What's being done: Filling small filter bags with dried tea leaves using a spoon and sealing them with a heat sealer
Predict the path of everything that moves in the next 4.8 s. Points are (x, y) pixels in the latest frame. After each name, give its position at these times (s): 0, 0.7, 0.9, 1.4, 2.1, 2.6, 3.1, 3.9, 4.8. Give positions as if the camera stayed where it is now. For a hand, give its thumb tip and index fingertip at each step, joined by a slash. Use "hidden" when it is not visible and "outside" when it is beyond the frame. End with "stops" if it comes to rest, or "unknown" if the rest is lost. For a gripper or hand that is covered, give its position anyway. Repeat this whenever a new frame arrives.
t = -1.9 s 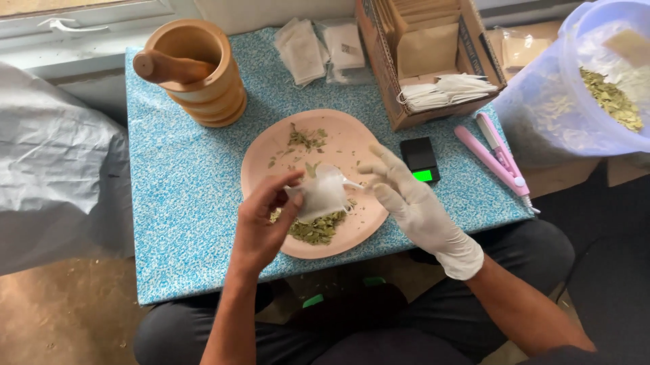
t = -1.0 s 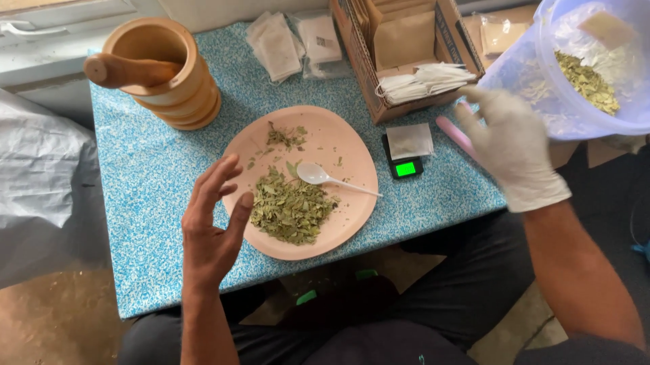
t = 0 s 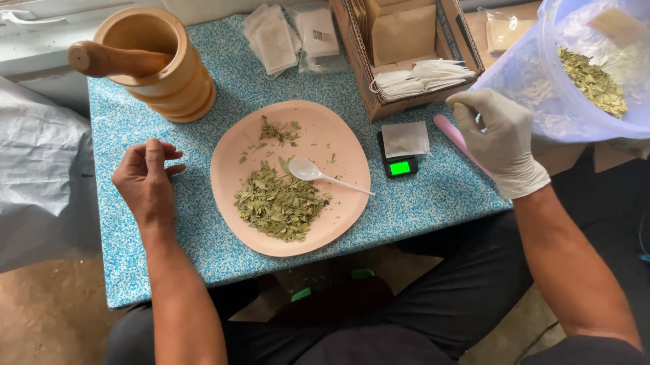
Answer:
white filter tea bag: (405, 139) (405, 139) (405, 139) (405, 139) (405, 139) (410, 136) (303, 166) (293, 166) (319, 153)
left hand: (155, 140)/(169, 149) (146, 137)/(158, 163) (148, 138)/(163, 159) (149, 137)/(165, 159) (146, 134)/(169, 159) (137, 136)/(152, 165) (301, 178)/(307, 176) (301, 171)/(303, 165) (308, 169)/(304, 152)
right hand: (455, 100)/(453, 102) (445, 128)/(441, 119) (445, 132)/(441, 129) (441, 137)/(444, 137) (422, 142)/(435, 130) (428, 136)/(414, 102) (347, 144)/(323, 98) (341, 121)/(338, 89) (320, 136)/(313, 130)

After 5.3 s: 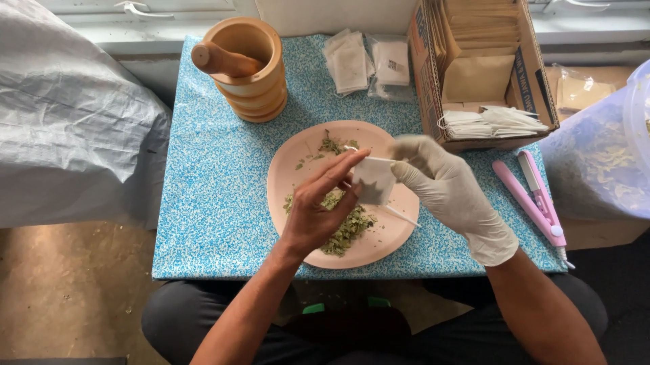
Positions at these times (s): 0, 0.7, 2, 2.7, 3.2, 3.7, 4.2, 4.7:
white filter tea bag: (373, 180) (295, 159) (339, 196) (307, 175) (302, 174) (322, 184) (324, 191) (324, 179)
white plastic spoon: (387, 208) (379, 180) (394, 173) (389, 172) (371, 190) (391, 169) (357, 167) (365, 197)
left hand: (358, 186)/(362, 150) (289, 167)/(272, 127) (326, 193)/(330, 187) (290, 178)/(291, 177) (281, 170)/(288, 174) (301, 185)/(312, 183) (304, 191)/(308, 193) (305, 175)/(318, 171)
right hand: (380, 161)/(379, 146) (391, 185)/(393, 179) (406, 172)/(402, 163) (397, 166)/(404, 155) (382, 187)/(378, 186) (405, 169)/(396, 159) (376, 141)/(385, 162) (377, 200)/(377, 190)

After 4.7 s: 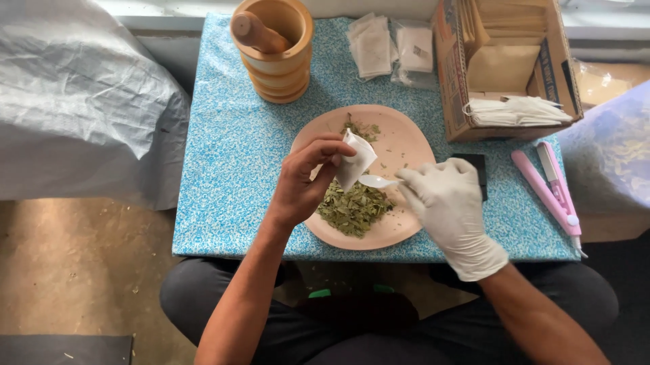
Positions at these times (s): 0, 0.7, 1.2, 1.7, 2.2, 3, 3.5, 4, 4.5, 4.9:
white filter tea bag: (354, 159) (474, 179) (487, 168) (487, 168) (487, 168) (487, 168) (487, 168) (486, 165) (498, 163) (487, 164)
left hand: (335, 155)/(351, 151) (376, 179)/(383, 154) (337, 157)/(335, 125) (279, 148)/(283, 132) (258, 118)/(263, 122) (258, 123)/(262, 125) stops
right hand: (399, 185)/(400, 174) (484, 167)/(477, 159) (540, 147)/(536, 142) (625, 128)/(606, 135) (544, 161)/(535, 174) (517, 169)/(511, 174) (513, 167)/(509, 177) (514, 161)/(512, 162) (533, 160)/(518, 159) (525, 160)/(509, 160)

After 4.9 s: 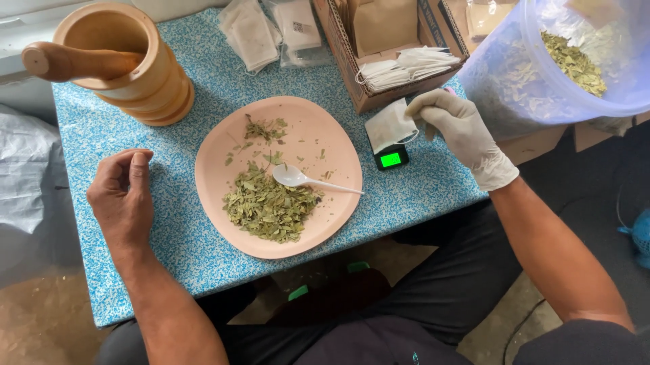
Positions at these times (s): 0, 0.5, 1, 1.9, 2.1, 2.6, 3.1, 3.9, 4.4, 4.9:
white filter tea bag: (391, 125) (390, 133) (390, 133) (390, 133) (390, 133) (390, 133) (390, 133) (388, 132) (372, 167) (330, 188)
left hand: (141, 154)/(148, 154) (142, 154)/(149, 154) (140, 155)/(149, 154) (126, 154)/(146, 154) (125, 155)/(145, 154) (121, 154)/(142, 153) (121, 153)/(141, 153) (121, 154)/(138, 154) (300, 197)/(313, 150) (320, 189)/(326, 183)
right hand: (423, 111)/(408, 116) (443, 104)/(428, 111) (489, 97)/(475, 95) (439, 127)/(437, 143) (433, 126)/(441, 152) (425, 122)/(432, 150) (412, 122)/(424, 152) (413, 127)/(417, 138) (400, 164)/(395, 160) (338, 146)/(321, 143)

